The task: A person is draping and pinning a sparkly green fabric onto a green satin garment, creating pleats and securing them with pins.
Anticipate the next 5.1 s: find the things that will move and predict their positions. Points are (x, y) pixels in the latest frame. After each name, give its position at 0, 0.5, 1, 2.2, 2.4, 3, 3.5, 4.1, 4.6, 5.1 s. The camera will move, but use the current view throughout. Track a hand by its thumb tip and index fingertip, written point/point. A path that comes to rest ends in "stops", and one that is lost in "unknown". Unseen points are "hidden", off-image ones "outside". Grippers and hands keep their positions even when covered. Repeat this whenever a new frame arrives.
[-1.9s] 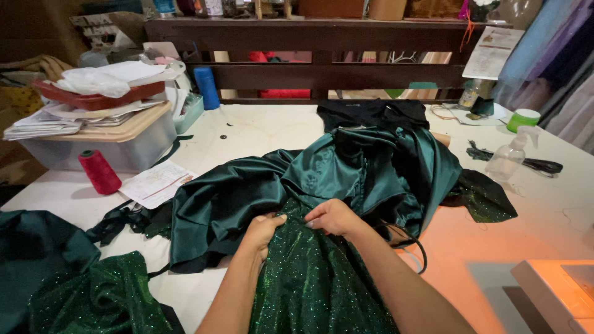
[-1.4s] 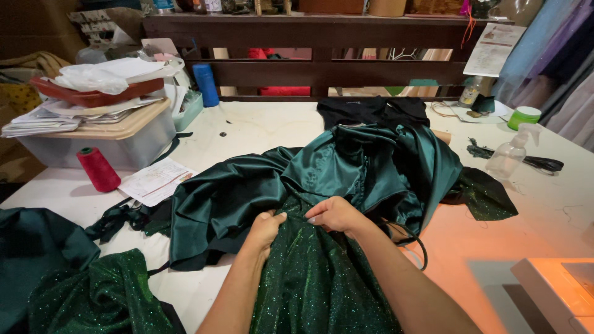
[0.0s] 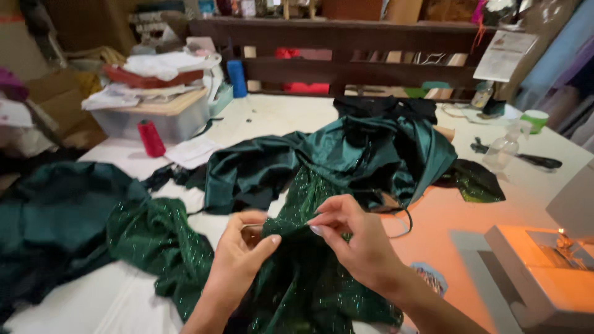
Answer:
sparkly green fabric: (302, 260) (326, 275) (325, 258) (319, 264) (315, 262) (310, 261) (306, 259) stops
sewing pin: hidden hidden hidden (342, 271) (313, 275) (311, 277) (310, 276) (310, 275) (312, 281) hidden
left hand: (276, 238)/(267, 220) (303, 286)/(298, 261) (294, 279)/(295, 269) (310, 287)/(313, 283) (310, 288)/(313, 286) (308, 290)/(313, 288) (308, 292)/(313, 290) (308, 290)/(313, 288) (311, 293)/(317, 288) (309, 290)/(312, 285)
right hand: (319, 227)/(323, 215) (314, 278)/(314, 266) (315, 276)/(316, 269) (347, 257)/(339, 261) (317, 262)/(312, 264) (314, 264)/(310, 268) (313, 261)/(311, 268) (312, 262)/(310, 268) (313, 273)/(310, 275) (311, 281)/(312, 281)

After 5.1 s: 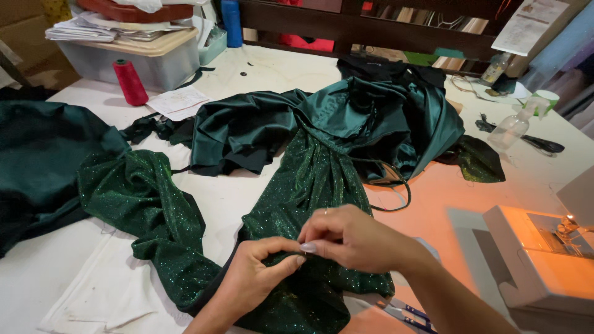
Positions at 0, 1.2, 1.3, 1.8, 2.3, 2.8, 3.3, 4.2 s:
sparkly green fabric: (297, 226) (299, 244) (301, 240) (306, 208) (301, 204) (300, 207) (301, 208) (296, 197)
sewing pin: hidden (206, 304) (224, 255) hidden hidden hidden hidden hidden
left hand: (302, 258)/(306, 253) (209, 293)/(222, 295) (226, 249)/(230, 251) (296, 163)/(295, 159) (298, 168)/(297, 162) (289, 169)/(287, 157) (288, 172)/(281, 160) (289, 148)/(282, 156)
right hand: (307, 249)/(307, 250) (355, 300)/(342, 291) (343, 284)/(341, 280) (347, 190)/(348, 188) (316, 176)/(325, 179) (316, 175)/(322, 171) (315, 175)/(320, 174) (313, 173)/(317, 168)

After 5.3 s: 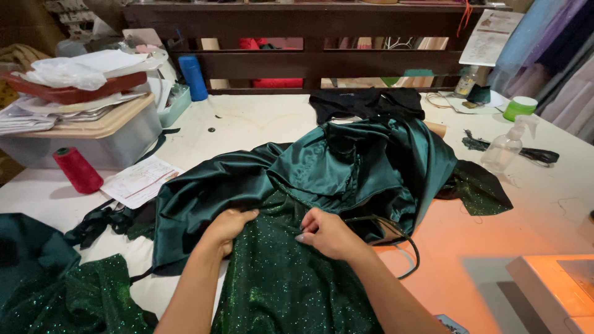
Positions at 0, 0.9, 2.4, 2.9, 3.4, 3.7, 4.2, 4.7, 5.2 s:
left hand: (262, 213)/(258, 220) (255, 206)/(244, 212) (253, 206)/(244, 207) (247, 208)/(240, 206) (251, 210)/(251, 212) (247, 210)/(244, 202) (246, 210)/(242, 198) (249, 202)/(248, 209) (251, 200)/(253, 202)
right hand: (302, 238)/(302, 227) (297, 229)/(298, 232) (293, 231)/(299, 236) (294, 228)/(301, 237) (294, 229)/(301, 238) (293, 230)/(301, 237) (289, 229)/(298, 236) (289, 227)/(302, 240) (288, 225)/(299, 236)

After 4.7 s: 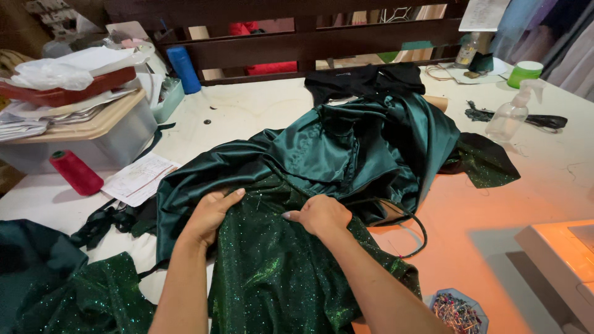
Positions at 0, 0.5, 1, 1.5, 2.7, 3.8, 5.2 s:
left hand: (247, 192)/(247, 199) (249, 189)/(251, 191) (248, 189)/(252, 190) (250, 191)/(252, 192) (264, 193)/(253, 198) (262, 194)/(254, 198) (259, 190)/(256, 190)
right hand: (289, 214)/(304, 225) (288, 212)/(300, 222) (290, 212)/(300, 222) (287, 212)/(299, 222) (288, 215)/(297, 215) (289, 215)/(288, 209) (294, 214)/(292, 211)

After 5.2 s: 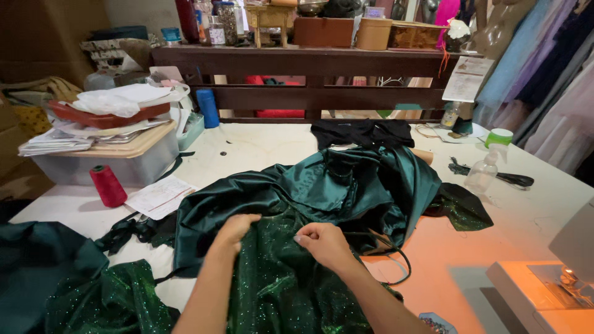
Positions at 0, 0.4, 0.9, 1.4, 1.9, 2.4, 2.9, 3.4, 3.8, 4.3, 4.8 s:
sparkly green fabric: (283, 278) (277, 299) outside outside (296, 333) (294, 330) (297, 323) (309, 315) (309, 305) stops
left hand: (267, 218)/(263, 219) (238, 236)/(242, 240) outside outside outside outside/(274, 312) outside outside/(290, 309) (321, 311)/(282, 307) (325, 327)/(289, 322) (326, 328)/(291, 318)
right hand: (299, 240)/(297, 238) (305, 267)/(307, 270) outside/(313, 331) outside outside outside outside outside outside (444, 333)/(431, 328) (462, 331)/(448, 320)

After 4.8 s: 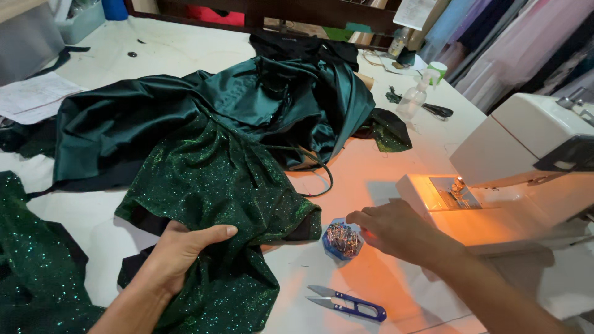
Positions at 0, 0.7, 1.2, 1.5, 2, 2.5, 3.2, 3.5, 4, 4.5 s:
sewing pin: (346, 224) (396, 266) (389, 271) (385, 274) (386, 275) (388, 276) hidden hidden hidden hidden
left hand: (233, 230)/(201, 225) (233, 228)/(221, 219) (233, 227)/(227, 218) (233, 228)/(225, 217) (233, 228)/(197, 224) (233, 230)/(198, 228) (236, 231)/(202, 226) (235, 232)/(203, 224) (238, 233)/(230, 220) (237, 233)/(233, 221)
right hand: (364, 232)/(355, 223) (399, 269)/(392, 264) (406, 280)/(389, 272) (403, 276)/(396, 278) (400, 286)/(398, 279) (435, 278)/(407, 281) (372, 278)/(364, 284) (363, 296)/(360, 294) (339, 287)/(342, 285) (311, 259)/(305, 252)

